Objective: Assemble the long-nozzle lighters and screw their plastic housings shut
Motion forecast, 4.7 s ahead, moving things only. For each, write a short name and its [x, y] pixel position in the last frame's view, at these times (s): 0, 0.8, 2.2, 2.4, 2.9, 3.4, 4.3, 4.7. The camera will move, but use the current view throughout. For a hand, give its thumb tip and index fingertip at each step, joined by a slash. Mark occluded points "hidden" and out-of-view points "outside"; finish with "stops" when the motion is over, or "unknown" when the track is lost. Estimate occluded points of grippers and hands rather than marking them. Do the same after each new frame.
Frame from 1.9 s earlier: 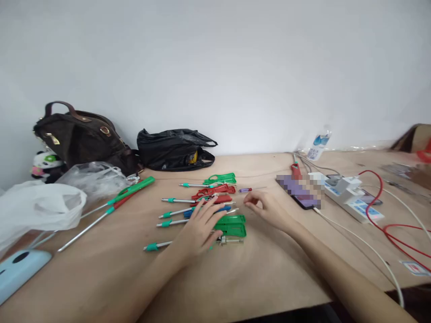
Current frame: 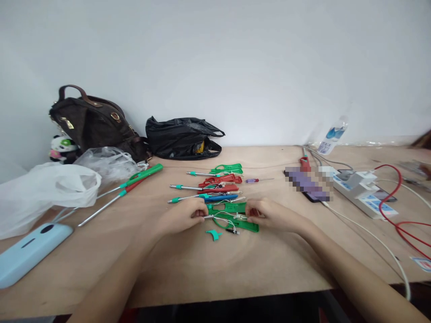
metal lighter nozzle with wired fuel tank: [207, 217] [205, 217] [208, 220] [207, 218] [209, 219] [212, 218] [220, 217] [170, 221]
teal plastic trigger: [214, 234] [214, 234] [214, 234] [214, 234] [214, 234] [214, 234] [214, 235] [218, 221]
left hand: [202, 219]/[205, 222] [204, 217]/[206, 222] [204, 221]/[204, 226] [203, 218]/[204, 223] [205, 219]/[207, 223] [203, 216]/[204, 225] [212, 239]/[213, 238] [214, 223]/[215, 228]
right hand: [249, 219]/[250, 220] [249, 219]/[246, 222] [248, 220]/[243, 219] [246, 220]/[242, 220] [247, 221]/[243, 220] [248, 221]/[245, 220] [240, 228]/[240, 228] [241, 224]/[241, 227]

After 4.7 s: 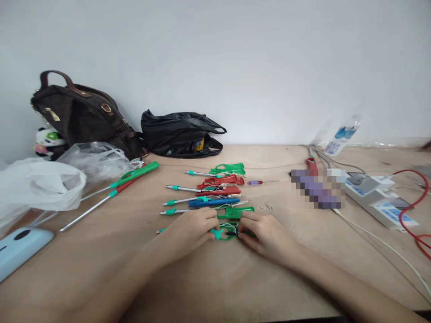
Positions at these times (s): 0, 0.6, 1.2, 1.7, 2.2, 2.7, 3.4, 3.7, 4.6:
metal lighter nozzle with wired fuel tank: [162, 231] [168, 232] [166, 236] [169, 235] stops
teal plastic trigger: [218, 233] [223, 232] stops
left hand: [213, 231]/[214, 237] [219, 229]/[221, 232] [222, 228]/[225, 232] [223, 229]/[227, 232] [224, 226]/[227, 227] [224, 225]/[226, 229] [223, 226]/[223, 233] [223, 228]/[223, 233] [224, 235]/[223, 232]

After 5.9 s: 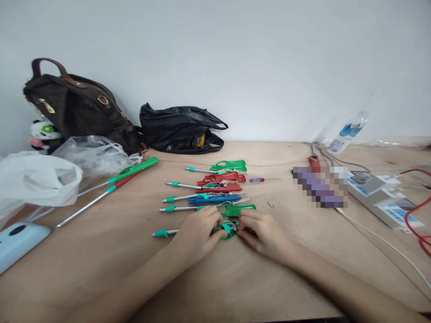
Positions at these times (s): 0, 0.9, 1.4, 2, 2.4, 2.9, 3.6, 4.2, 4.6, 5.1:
metal lighter nozzle with wired fuel tank: [171, 232] [173, 231] [163, 232] [162, 232] [162, 232] [163, 232] [164, 232] [208, 224] stops
left hand: [223, 232]/[219, 231] [222, 232]/[220, 233] [216, 219]/[217, 225] [210, 222]/[214, 229] [210, 223]/[215, 229] [210, 223]/[216, 229] [210, 222]/[217, 229] [207, 226]/[214, 227] [199, 226]/[201, 231] [201, 225]/[201, 232]
right hand: [242, 229]/[243, 237] [241, 231]/[241, 237] [240, 227]/[239, 233] [235, 225]/[231, 226] [235, 224]/[228, 225] [234, 224]/[227, 226] [234, 224]/[229, 227] [234, 228]/[230, 230] [232, 229]/[230, 233] [248, 213]/[241, 206]

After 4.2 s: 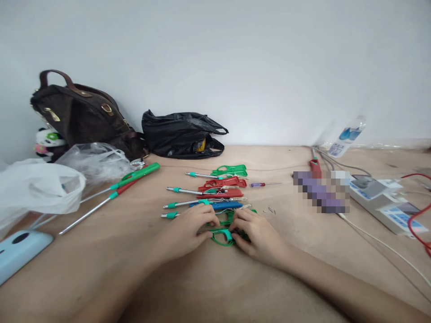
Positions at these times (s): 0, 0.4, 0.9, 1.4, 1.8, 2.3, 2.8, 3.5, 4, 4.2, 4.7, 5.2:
green lighter housing base half: [228, 237] [228, 237] [237, 234] [238, 235] [238, 240] [238, 241] [239, 238] [237, 237] stops
green lighter housing cover half: [229, 216] [229, 216] [234, 217] [234, 221] [236, 223] [250, 194] [242, 226] [239, 228] [235, 233] stops
metal lighter nozzle with wired fuel tank: [210, 231] [207, 233] [208, 231] [208, 232] [208, 233] [208, 232] [209, 233] [163, 235] [161, 236] [161, 236] [161, 236] [166, 237]
left hand: [209, 232]/[215, 233] [201, 232]/[203, 237] [203, 231]/[203, 239] [202, 231]/[203, 238] [204, 232]/[203, 237] [203, 232]/[204, 238] [203, 233]/[205, 237] [203, 235]/[206, 235] [201, 236]/[208, 234] [203, 237]/[209, 235] [204, 232]/[208, 237] [205, 235]/[210, 239]
right hand: [236, 234]/[232, 236] [234, 235]/[232, 239] [250, 218]/[243, 211] [250, 212]/[247, 215] [260, 229]/[251, 227] [271, 190]/[261, 193] [251, 227]/[245, 220] [249, 230]/[243, 222] [244, 236]/[237, 223] [243, 239]/[237, 224] [241, 241]/[239, 224] [240, 240]/[241, 226]

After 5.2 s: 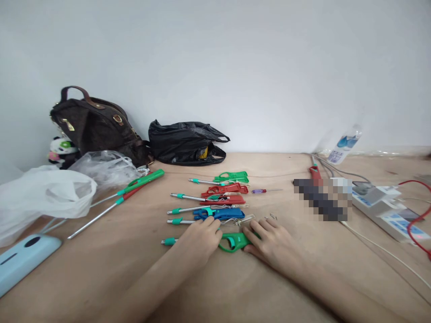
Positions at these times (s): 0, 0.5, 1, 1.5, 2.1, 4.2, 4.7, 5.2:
metal lighter nozzle with wired fuel tank: [171, 241] [183, 239] [183, 239] [182, 239] [181, 240] [206, 231] [171, 225] [173, 226]
left hand: [209, 240]/[214, 244] [231, 248]/[236, 244] [231, 247]/[236, 244] [235, 252]/[235, 242] [234, 254]/[233, 245] [214, 236]/[206, 235] [219, 233]/[215, 240] [220, 236]/[217, 243]
right hand: [243, 246]/[244, 231] [241, 247]/[243, 233] [289, 194]/[296, 206] [252, 231]/[256, 235] [242, 247]/[238, 239] [240, 241]/[242, 244] stops

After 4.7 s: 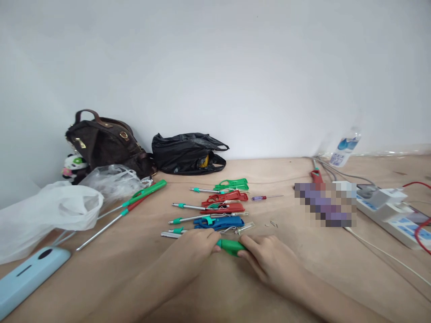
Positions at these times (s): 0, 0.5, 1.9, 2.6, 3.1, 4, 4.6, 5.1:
green lighter housing base half: [232, 248] [232, 247] [250, 254] [245, 249] stops
green lighter housing cover half: [232, 245] [232, 250] [251, 260] [246, 254] stops
metal lighter nozzle with wired fuel tank: [172, 235] [173, 236] [178, 265] [172, 262] stops
small purple-handled screwdriver: [262, 198] [262, 198] [262, 198] [262, 198] [262, 198] [262, 198] [259, 198] [274, 191]
tiny metal screw: [265, 225] [265, 225] [267, 223] [250, 239] [252, 241] hidden hidden hidden
left hand: [217, 242]/[214, 250] [219, 245]/[215, 252] [246, 260]/[252, 254] [237, 256]/[245, 253] [236, 256]/[243, 254] [237, 258]/[243, 255] [236, 255]/[243, 252] [236, 255]/[254, 248]
right hand: [241, 251]/[242, 254] [238, 251]/[241, 252] [269, 219]/[267, 224] [252, 241]/[252, 246] [257, 244]/[254, 248] [254, 245]/[254, 252] [261, 198]/[256, 198] [279, 185]/[277, 181]

